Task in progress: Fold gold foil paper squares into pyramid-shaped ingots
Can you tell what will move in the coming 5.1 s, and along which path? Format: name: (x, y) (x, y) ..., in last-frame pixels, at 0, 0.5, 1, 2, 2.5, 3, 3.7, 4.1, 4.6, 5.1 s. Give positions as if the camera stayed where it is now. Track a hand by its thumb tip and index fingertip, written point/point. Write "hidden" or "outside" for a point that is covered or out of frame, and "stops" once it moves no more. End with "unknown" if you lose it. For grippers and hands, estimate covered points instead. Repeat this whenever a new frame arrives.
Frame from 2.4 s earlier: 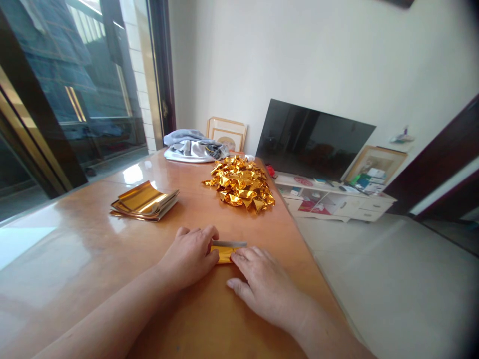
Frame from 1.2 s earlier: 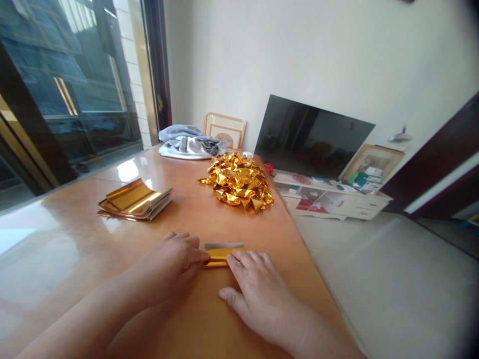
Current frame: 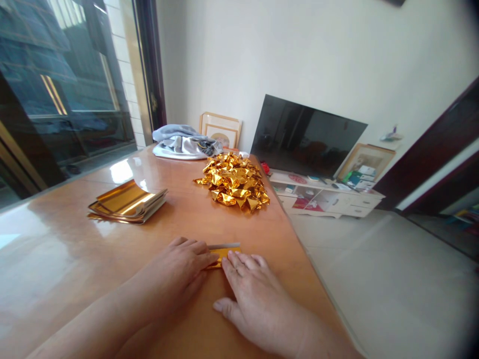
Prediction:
right hand: (217, 306)/(222, 260) (219, 303)/(223, 261) (221, 308)/(225, 266) (231, 283)/(223, 281) (226, 287)/(215, 277) (220, 285)/(208, 272) (202, 300)/(205, 268) (228, 267)/(225, 266) (227, 268)/(224, 265) (237, 258)/(238, 240)

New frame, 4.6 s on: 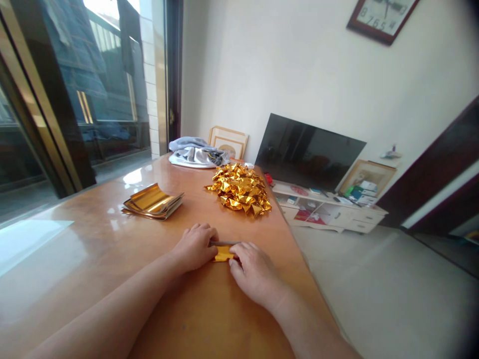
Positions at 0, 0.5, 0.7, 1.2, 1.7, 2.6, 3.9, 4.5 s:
left hand: (213, 249)/(215, 245) (212, 249)/(215, 247) (212, 249)/(216, 248) (212, 247)/(216, 247) (218, 254)/(219, 248) (213, 252)/(216, 253) (208, 258)/(214, 258) (207, 253)/(214, 254)
right hand: (235, 260)/(232, 258) (243, 253)/(244, 238) (242, 255)/(246, 232) (242, 254)/(242, 238) (245, 246)/(245, 227) (225, 268)/(218, 262) (226, 267)/(221, 265) (226, 268)/(222, 267)

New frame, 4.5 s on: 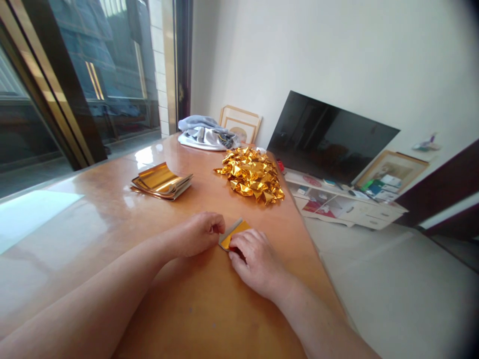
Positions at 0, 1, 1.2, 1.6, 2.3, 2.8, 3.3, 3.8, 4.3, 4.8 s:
right hand: (234, 254)/(229, 252) (238, 242)/(239, 234) (238, 243)/(239, 233) (238, 244)/(240, 235) (242, 248)/(240, 234) (240, 259)/(237, 248) (236, 251)/(232, 250) (239, 253)/(231, 250) (240, 248)/(232, 248) (241, 250)/(235, 252)

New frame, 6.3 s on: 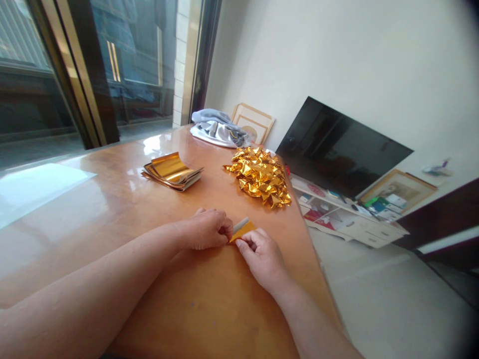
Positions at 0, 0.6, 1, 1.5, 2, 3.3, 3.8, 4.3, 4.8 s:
right hand: (241, 242)/(242, 248) (242, 238)/(244, 245) (241, 237)/(245, 244) (240, 237)/(244, 244) (240, 237)/(245, 243) (252, 241)/(252, 241) (246, 242)/(250, 241) (238, 240)/(251, 235) (236, 240)/(250, 228)

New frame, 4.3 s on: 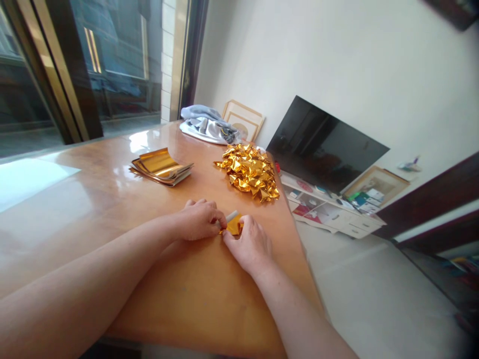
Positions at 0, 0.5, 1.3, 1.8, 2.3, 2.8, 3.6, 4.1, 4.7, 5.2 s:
left hand: (219, 229)/(225, 230) (217, 223)/(225, 229) (216, 223)/(224, 228) (222, 227)/(224, 229) (218, 227)/(220, 222) (218, 220)/(222, 221) (222, 240)/(232, 234) (229, 238)/(235, 240) (230, 236)/(230, 241) (231, 235)/(228, 237)
right hand: (228, 232)/(240, 227) (225, 231)/(239, 221) (219, 230)/(242, 208) (244, 223)/(250, 214) (240, 221)/(238, 206) (241, 224)/(238, 221) (242, 231)/(244, 222) (245, 226)/(245, 224) (249, 248)/(242, 244) (237, 242)/(242, 244)

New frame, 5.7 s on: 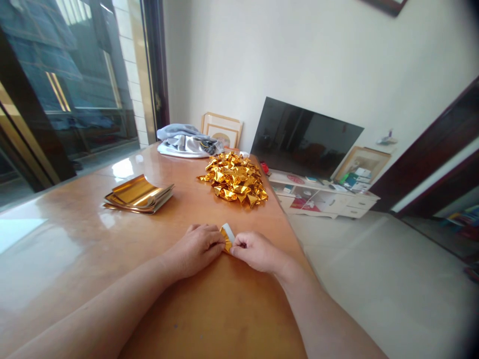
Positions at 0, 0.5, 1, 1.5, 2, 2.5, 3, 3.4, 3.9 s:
left hand: (224, 246)/(223, 252) (224, 244)/(219, 251) (224, 244)/(219, 249) (222, 244)/(221, 246) (224, 243)/(224, 246) (225, 245)/(223, 248) (226, 245)/(225, 247) (219, 243)/(225, 248) (213, 244)/(226, 248)
right hand: (233, 251)/(240, 256) (245, 257)/(239, 258) (235, 254)/(242, 258) (237, 254)/(238, 256) (237, 253)/(240, 255) (237, 253)/(240, 253) (236, 262)/(226, 263) (237, 264)/(226, 261) (236, 267)/(224, 259)

